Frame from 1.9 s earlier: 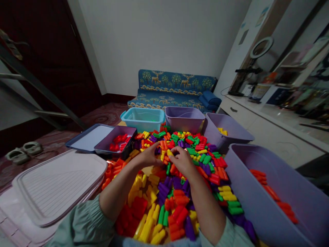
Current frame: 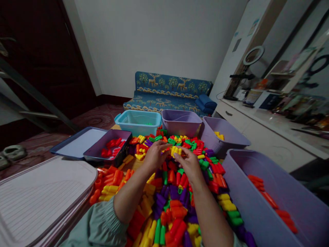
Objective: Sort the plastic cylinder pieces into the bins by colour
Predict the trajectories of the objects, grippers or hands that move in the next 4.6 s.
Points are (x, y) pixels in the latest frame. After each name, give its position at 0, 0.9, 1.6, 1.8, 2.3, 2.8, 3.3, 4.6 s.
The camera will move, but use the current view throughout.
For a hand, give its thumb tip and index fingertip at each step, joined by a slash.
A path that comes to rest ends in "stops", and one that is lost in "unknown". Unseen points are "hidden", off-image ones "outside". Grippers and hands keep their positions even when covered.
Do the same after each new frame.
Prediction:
bunch of yellow cylinder pieces: (176, 151) (216, 131) hidden hidden hidden hidden hidden hidden
bunch of purple cylinder pieces: hidden hidden (178, 160) (176, 161) (176, 160) (167, 153) (159, 145) (160, 152)
left hand: (170, 151)/(173, 146) (207, 120)/(205, 115) (159, 160)/(168, 152) (159, 161)/(168, 152) (162, 154)/(164, 149) (163, 143)/(169, 144) (163, 146)/(161, 144) (161, 157)/(159, 154)
right hand: (174, 153)/(176, 147) (217, 122)/(213, 121) (180, 164)/(178, 156) (178, 167)/(174, 155) (176, 164)/(175, 154) (168, 157)/(169, 147) (175, 159)/(172, 150) (179, 165)/(173, 157)

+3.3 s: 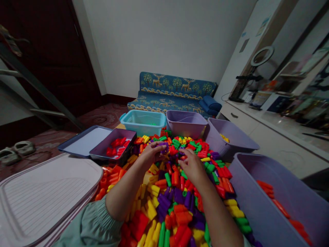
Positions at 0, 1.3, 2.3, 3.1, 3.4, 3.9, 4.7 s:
bunch of purple cylinder pieces: (164, 146) (164, 153) (169, 154) (185, 114) hidden hidden hidden
left hand: (167, 146)/(166, 144) (165, 157)/(164, 154) (169, 153)/(168, 149) (184, 102)/(186, 108) (180, 139)/(180, 136) (162, 180)/(171, 163) (157, 160)/(158, 149)
right hand: (179, 161)/(177, 151) (183, 167)/(178, 158) (176, 154)/(176, 150) (190, 110)/(186, 113) (182, 138)/(181, 137) (183, 188)/(177, 166) (195, 159)/(203, 150)

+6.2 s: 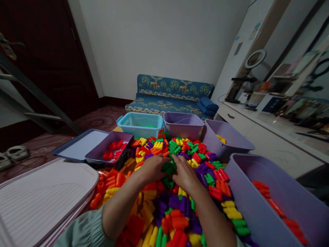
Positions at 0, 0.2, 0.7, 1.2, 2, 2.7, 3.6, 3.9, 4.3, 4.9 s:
bunch of green cylinder pieces: (170, 167) (170, 168) (169, 169) (174, 157) (168, 156) (164, 159) (166, 155) (164, 156) (152, 133) (149, 126)
left hand: (164, 174)/(171, 161) (164, 174)/(172, 164) (164, 173)/(172, 164) (171, 162)/(174, 152) (165, 157)/(162, 159) (164, 158)/(165, 156) (164, 157)/(167, 155) (165, 147)/(167, 152) (151, 126)/(155, 128) (163, 140)/(162, 134)
right hand: (175, 176)/(172, 155) (173, 176)/(171, 155) (173, 175)/(171, 158) (172, 159)/(173, 150) (170, 164)/(167, 158) (168, 189)/(168, 177) (172, 166)/(174, 167) (169, 161)/(170, 156) (152, 137)/(155, 130) (174, 153)/(174, 143)

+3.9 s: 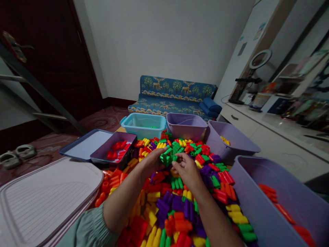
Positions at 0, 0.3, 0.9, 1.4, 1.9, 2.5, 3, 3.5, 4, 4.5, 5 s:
bunch of green cylinder pieces: (168, 157) (156, 134) (153, 127) stops
bunch of red cylinder pieces: hidden hidden hidden hidden (176, 156) (193, 161) (182, 162) (178, 161) (183, 161) (184, 155) (184, 162)
left hand: (168, 149)/(171, 154) (155, 128)/(158, 129) (166, 141)/(166, 135) (168, 159)/(168, 148) (165, 159)/(167, 149) (164, 154)/(162, 157) (164, 173)/(168, 169) (166, 156)/(171, 153) (171, 155)/(170, 153) (169, 154)/(169, 152) (165, 149)/(164, 148)
right hand: (172, 162)/(174, 157) (155, 138)/(158, 131) (177, 154)/(177, 144) (192, 147)/(199, 140) (172, 162)/(175, 149) (191, 164)/(191, 153) (181, 171)/(177, 157) (179, 170)/(176, 152) (184, 162)/(181, 159) (182, 154)/(182, 151) (183, 163)/(181, 161)

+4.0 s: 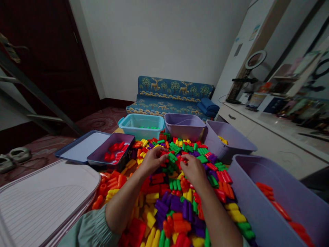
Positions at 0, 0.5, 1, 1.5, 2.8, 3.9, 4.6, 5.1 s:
bunch of red cylinder pieces: (181, 161) (182, 155) (182, 162) (167, 153) hidden (116, 150) stops
left hand: (169, 155)/(168, 153) (168, 154)/(167, 152) (163, 150)/(162, 148) (159, 144)/(166, 148) (130, 136)/(127, 128) (168, 173)/(177, 163) (166, 172)/(175, 166) (167, 172)/(175, 168)
right hand: (182, 162)/(180, 159) (181, 154)/(180, 151) (181, 163)/(179, 161) (176, 156)/(178, 143) (125, 149)/(125, 132) (179, 172)/(174, 156) (178, 176)/(173, 159) (178, 176)/(174, 163)

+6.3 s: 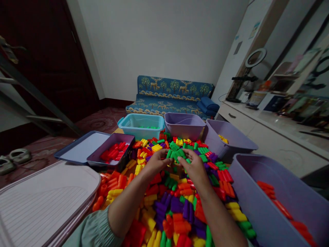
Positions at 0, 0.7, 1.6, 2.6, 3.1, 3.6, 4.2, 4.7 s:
bunch of green cylinder pieces: (176, 155) (160, 151) (162, 154) (163, 155) (165, 156) (167, 157) (166, 159) (167, 160)
green multi-cylinder piece: hidden hidden (176, 160) (180, 173) (185, 158) (181, 154) (178, 156) (177, 159)
left hand: (176, 160)/(175, 154) (164, 148)/(164, 148) (164, 147)/(164, 144) (163, 145)/(167, 145) (168, 150)/(168, 145) (175, 159)/(174, 151) (172, 157)/(171, 151) (172, 158)/(171, 153)
right hand: (179, 157)/(180, 151) (182, 155)/(179, 148) (178, 166)/(173, 157) (180, 184)/(176, 172) (180, 161)/(182, 156) (174, 156)/(178, 150) (172, 160)/(175, 150) (173, 163)/(173, 152)

